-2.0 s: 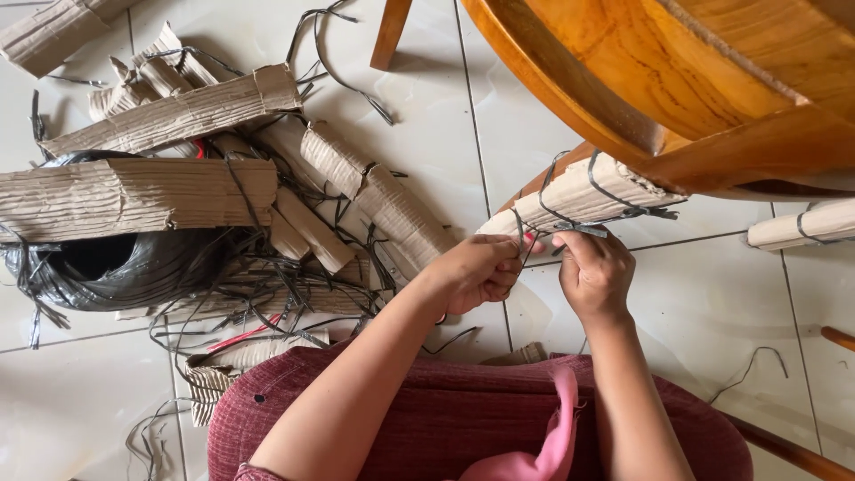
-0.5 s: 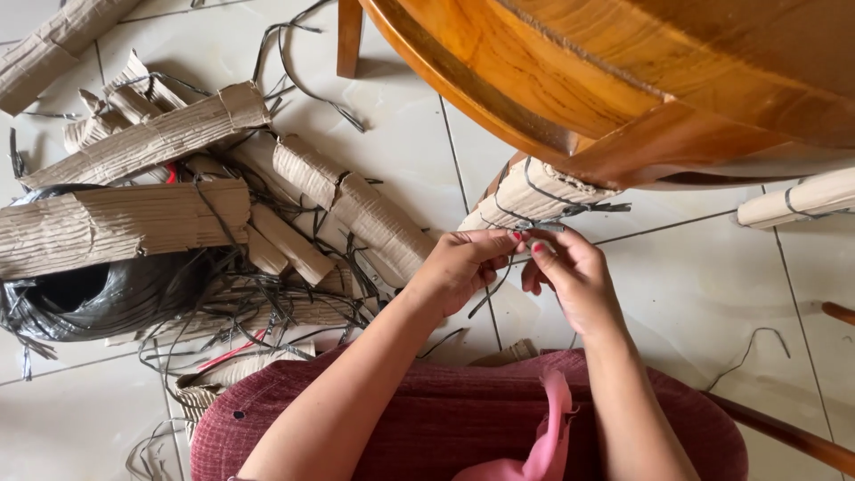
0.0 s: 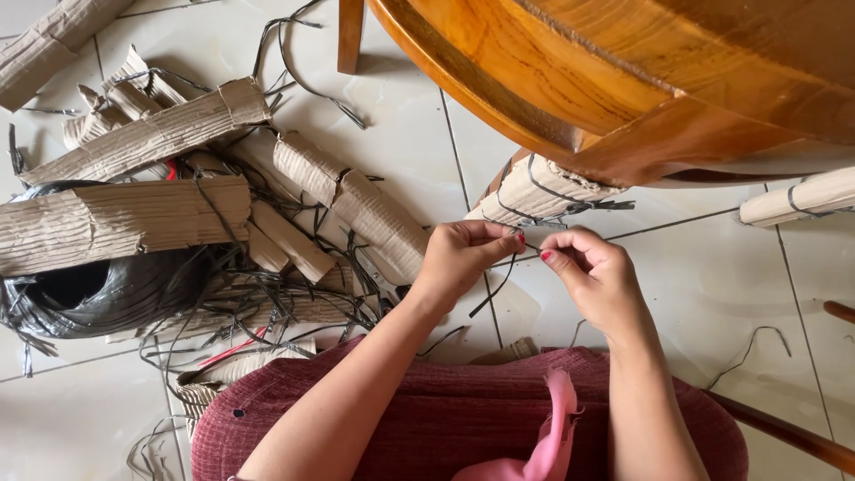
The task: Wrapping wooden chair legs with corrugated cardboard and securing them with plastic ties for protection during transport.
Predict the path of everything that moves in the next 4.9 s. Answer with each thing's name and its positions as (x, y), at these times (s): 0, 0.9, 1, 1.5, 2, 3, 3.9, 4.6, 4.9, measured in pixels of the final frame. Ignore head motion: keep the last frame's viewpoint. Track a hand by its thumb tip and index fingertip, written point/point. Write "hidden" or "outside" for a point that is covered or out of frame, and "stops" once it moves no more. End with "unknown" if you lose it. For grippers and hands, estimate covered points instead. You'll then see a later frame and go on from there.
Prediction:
dark plastic tie: (521, 250) (520, 240) (519, 244) (522, 244) (526, 245) (524, 232) (515, 227) stops
left hand: (522, 242)/(518, 238) (511, 249)/(520, 239) (504, 259)/(517, 242) (516, 258)/(517, 242) (510, 245)/(505, 248) (479, 239)/(492, 238) (542, 452)/(524, 433) unknown
right hand: (545, 251)/(540, 249) (518, 239)/(518, 232) (511, 249)/(520, 234) (530, 248)/(522, 245) (534, 250)/(542, 229) (562, 225)/(562, 232) (449, 335)/(449, 332) (394, 307)/(391, 295) (378, 334)/(372, 304)

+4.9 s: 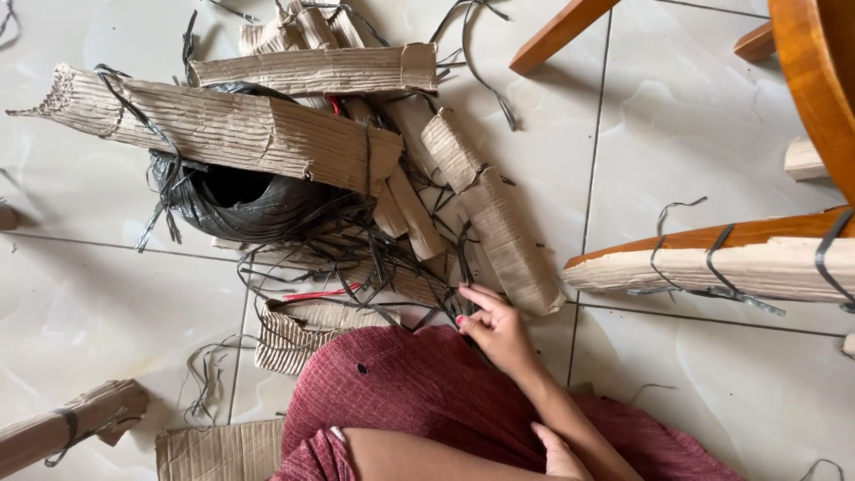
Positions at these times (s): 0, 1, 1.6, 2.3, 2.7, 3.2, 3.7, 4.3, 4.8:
dark plastic tie: (464, 283) (812, 309) (664, 276) (624, 236) (603, 241) (608, 274) (615, 297) (629, 307) (639, 308)
right hand: (463, 320)/(464, 290) (835, 342)/(841, 339) (680, 279)/(672, 275) (664, 279)/(658, 276) (666, 281)/(664, 278) (651, 277)/(653, 279) (642, 289)/(632, 291) (628, 305)/(629, 331) (642, 306)/(624, 313)

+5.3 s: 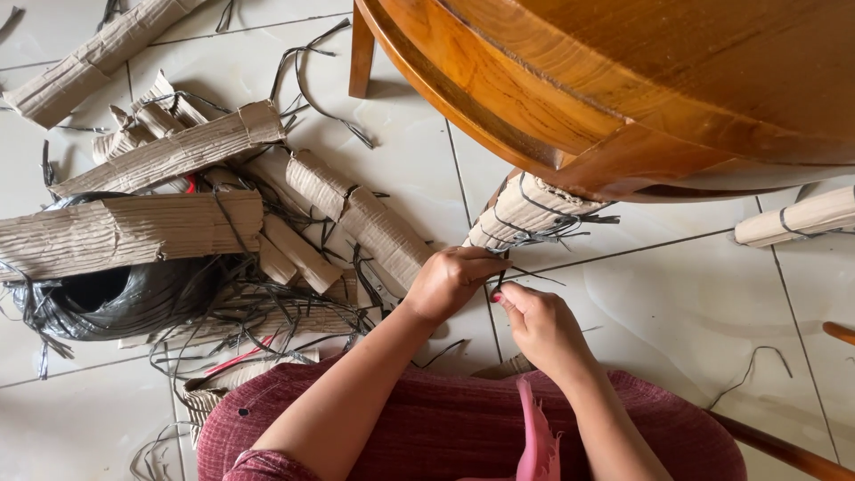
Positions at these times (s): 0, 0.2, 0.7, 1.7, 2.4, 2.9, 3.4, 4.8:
dark plastic tie: (505, 274) (503, 273) (491, 255) (495, 257) (496, 267) (499, 249) (507, 245) (503, 260)
left hand: (497, 270)/(506, 267) (497, 269)/(503, 264) (488, 257)/(482, 261) (480, 262)/(490, 262) (446, 254)/(462, 258) (437, 240)/(451, 246) (494, 253)/(493, 251) (511, 257)/(509, 259)
right hand: (504, 299)/(502, 312) (498, 286)/(503, 290) (504, 268)/(494, 269) (513, 274)/(505, 268) (518, 267)/(522, 267) (531, 240)/(529, 255) (535, 244)/(532, 251) (508, 283)/(511, 312)

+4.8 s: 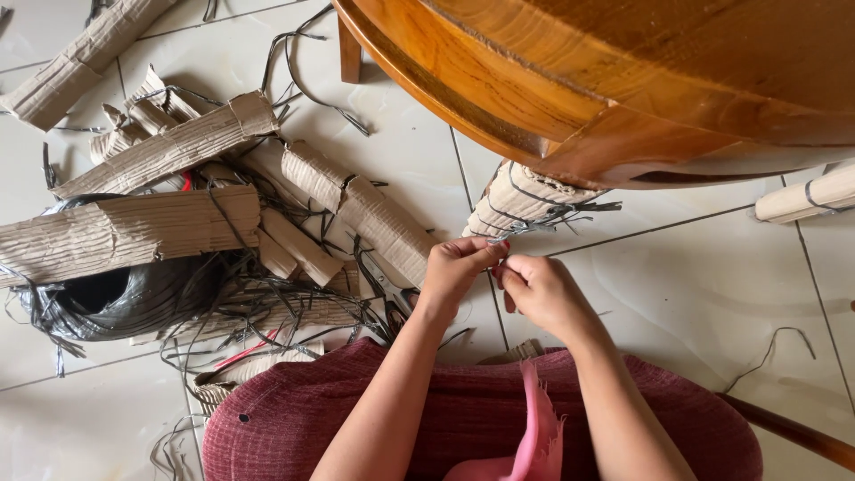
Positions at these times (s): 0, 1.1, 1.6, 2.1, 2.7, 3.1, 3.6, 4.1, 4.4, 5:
left hand: (506, 247)/(505, 248) (492, 255)/(493, 252) (486, 255)/(489, 254) (487, 252)/(490, 253) (484, 258)/(481, 250) (488, 259)/(490, 247) (481, 253)/(480, 252) (469, 259)/(465, 255) (491, 257)/(492, 258) (488, 264)/(482, 260)
right hand: (505, 274)/(508, 303) (503, 251)/(499, 250) (499, 250)/(501, 244) (502, 253)/(499, 245) (499, 250)/(499, 243) (503, 254)/(496, 249) (516, 251)/(516, 245) (534, 242)/(542, 237) (515, 261)/(510, 257) (527, 251)/(539, 263)

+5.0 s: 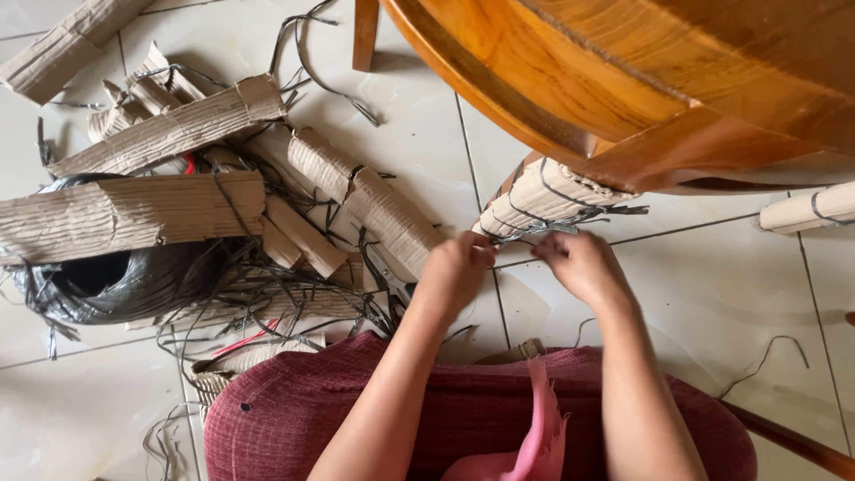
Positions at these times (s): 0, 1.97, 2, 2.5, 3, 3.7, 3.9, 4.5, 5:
dark plastic tie: (508, 240) hidden hidden hidden (502, 268) stops
bunch of cardboard rolls tangled in plastic ties: (294, 237) (294, 237) (294, 237) (313, 245) (365, 224) (540, 291) (576, 314) (492, 322) (331, 287)
right hand: (533, 251)/(544, 263) (366, 280)/(358, 288) (358, 279)/(353, 279) (318, 271)/(344, 271) (466, 314)/(490, 321) outside outside outside (513, 341)/(517, 341)

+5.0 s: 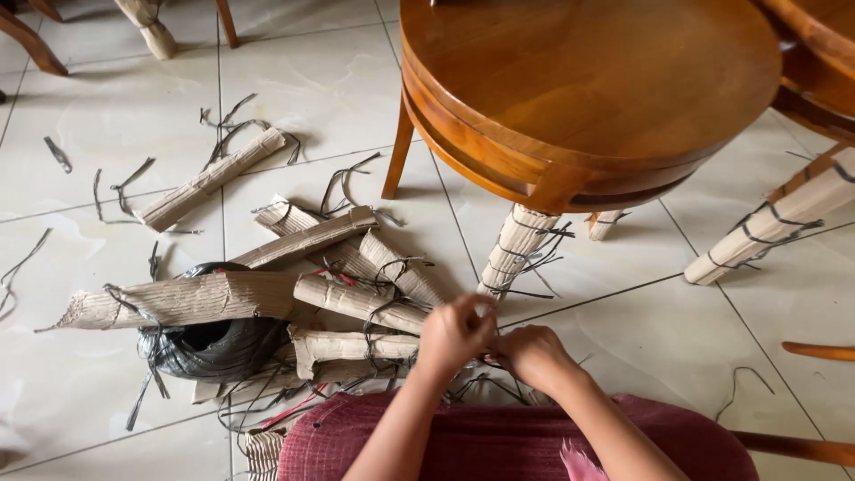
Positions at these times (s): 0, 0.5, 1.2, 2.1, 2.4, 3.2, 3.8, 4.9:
round wooden chair: (581, 100) (572, 102) (546, 97) (512, 99) (481, 94) (498, 105) (480, 91) (496, 88)
bunch of cardboard rolls tangled in plastic ties: (374, 327) (336, 355) stops
left hand: (486, 317)/(493, 304) (431, 177)/(458, 172) (449, 186)/(466, 185) (442, 224)/(446, 212) (456, 239)/(455, 218) (525, 260)/(516, 232) (368, 200)/(343, 183) (400, 185)/(401, 188)
right hand: (501, 357)/(505, 358) (509, 294)/(517, 276) (560, 223)/(574, 189) (560, 233)/(576, 208) (577, 222)/(589, 192) (582, 226)/(641, 175) (430, 200)/(478, 174) (467, 181)/(504, 158)

